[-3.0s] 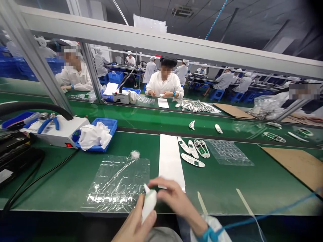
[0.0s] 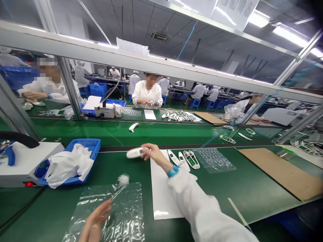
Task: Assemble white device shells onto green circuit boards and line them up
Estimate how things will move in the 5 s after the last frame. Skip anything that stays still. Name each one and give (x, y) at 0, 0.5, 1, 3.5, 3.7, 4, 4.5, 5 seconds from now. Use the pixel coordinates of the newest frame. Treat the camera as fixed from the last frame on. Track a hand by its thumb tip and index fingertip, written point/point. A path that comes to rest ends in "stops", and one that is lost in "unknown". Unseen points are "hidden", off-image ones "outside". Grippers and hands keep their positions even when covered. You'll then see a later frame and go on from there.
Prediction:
assembled white thermometer: (136, 153) (58, 160) stops
white body with green circuit board: (188, 159) (188, 159) (178, 165) hidden hidden outside outside outside
white front shell: (174, 158) (174, 158) (174, 158) hidden hidden outside outside outside
right hand: (141, 149)/(140, 148) (183, 152)/(184, 154) (180, 171)/(183, 177) (124, 235)/outside (122, 239)/outside outside outside outside

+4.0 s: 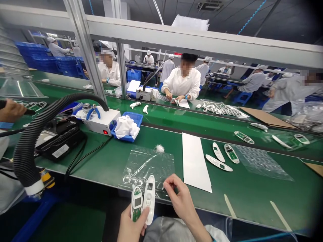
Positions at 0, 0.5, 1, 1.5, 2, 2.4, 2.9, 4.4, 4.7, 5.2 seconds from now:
white body with green circuit board: (137, 204) (143, 203) (130, 209) outside outside outside (49, 237) (196, 182) (200, 165) (201, 167)
white front shell: (149, 199) (155, 201) (146, 202) (33, 223) (34, 221) (36, 230) (70, 227) (193, 183) (195, 167) (197, 169)
left hand: (152, 205)/(145, 215) (157, 206)/(150, 214) (147, 209)/(143, 217) (7, 240)/(36, 227) (15, 227)/(45, 221) (16, 236)/(46, 230) (67, 221)/(76, 210) (192, 189)/(186, 189) (196, 163)/(192, 169) (188, 159)/(195, 174)
right hand: (165, 182)/(167, 191) (159, 184)/(161, 191) (147, 192)/(152, 190) (45, 199)/(44, 219) (47, 200)/(48, 217) (52, 206)/(48, 224) (85, 216)/(75, 224) (201, 171)/(195, 170) (199, 163)/(198, 164) (203, 163)/(204, 166)

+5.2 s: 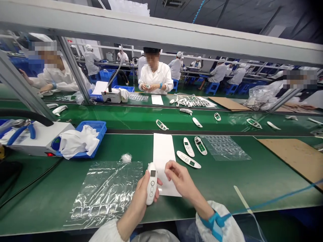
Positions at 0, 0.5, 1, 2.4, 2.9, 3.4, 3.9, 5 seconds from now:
white body with green circuit board: (151, 184) (136, 197) (132, 197) (133, 111) (121, 109) (108, 106) stops
white front shell: (151, 184) (136, 197) (132, 197) (133, 111) (121, 109) (108, 106) stops
white body with green circuit board: (161, 125) (161, 125) (161, 125) (201, 142) (197, 140) (194, 139) stops
white body with green circuit board: (218, 116) (218, 116) (218, 116) (218, 116) (191, 107) (187, 110) (199, 130) (197, 137)
white body with green circuit board: (186, 111) (186, 111) (186, 111) (186, 111) (186, 111) (162, 102) (164, 101) (206, 136)
left hand: (148, 170)/(160, 183) (144, 175)/(154, 191) (149, 181)/(151, 195) (132, 121)/(129, 120) (134, 114)/(130, 113) (158, 112)/(158, 109) (159, 113)/(157, 114) (183, 141)/(181, 146)
right hand: (166, 169)/(167, 172) (151, 177)/(151, 182) (145, 180)/(151, 180) (190, 132)/(189, 135) (189, 118)/(191, 117) (193, 119)/(191, 120) (202, 146)/(197, 148) (201, 141)/(203, 148)

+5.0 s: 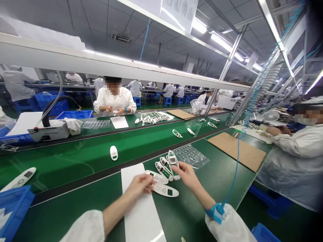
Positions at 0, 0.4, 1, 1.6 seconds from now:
white front shell: (114, 153) (114, 153) (99, 157) (108, 189)
left hand: (154, 175)/(154, 180) (108, 153)/(106, 152) (101, 160)/(103, 155) (113, 188)/(112, 180)
right hand: (170, 166)/(174, 173) (170, 164)/(172, 165) (166, 174)/(166, 170) (168, 175)/(163, 168)

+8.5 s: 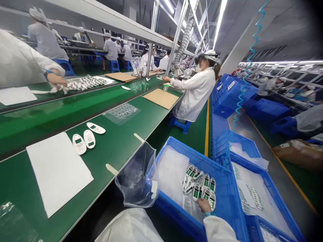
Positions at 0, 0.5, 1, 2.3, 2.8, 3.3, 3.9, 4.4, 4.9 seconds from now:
white front shell: (79, 144) (79, 144) (79, 144) (79, 144) (80, 144) (69, 167) outside outside outside
white body with green circuit board: (205, 196) (171, 203) (92, 221) hidden hidden hidden hidden hidden hidden

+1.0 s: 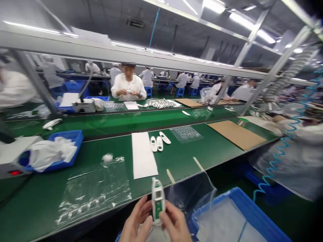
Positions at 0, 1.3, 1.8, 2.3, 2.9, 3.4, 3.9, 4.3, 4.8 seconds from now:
white front shell: (153, 143) (153, 143) (154, 143) (147, 154) (91, 237) (96, 229) (97, 232) (90, 238) outside
white body with green circuit board: (158, 200) outside hidden hidden outside (67, 239) (68, 240) outside outside
left hand: (149, 213)/(149, 201) (60, 228)/(65, 229) unknown
right hand: (160, 211)/(155, 214) (110, 170)/(108, 174) (143, 144)/(140, 144) (139, 142)/(138, 143) (100, 193)/(101, 200) (92, 201)/(97, 208) (87, 209)/(93, 215) (75, 223)/(85, 220) outside

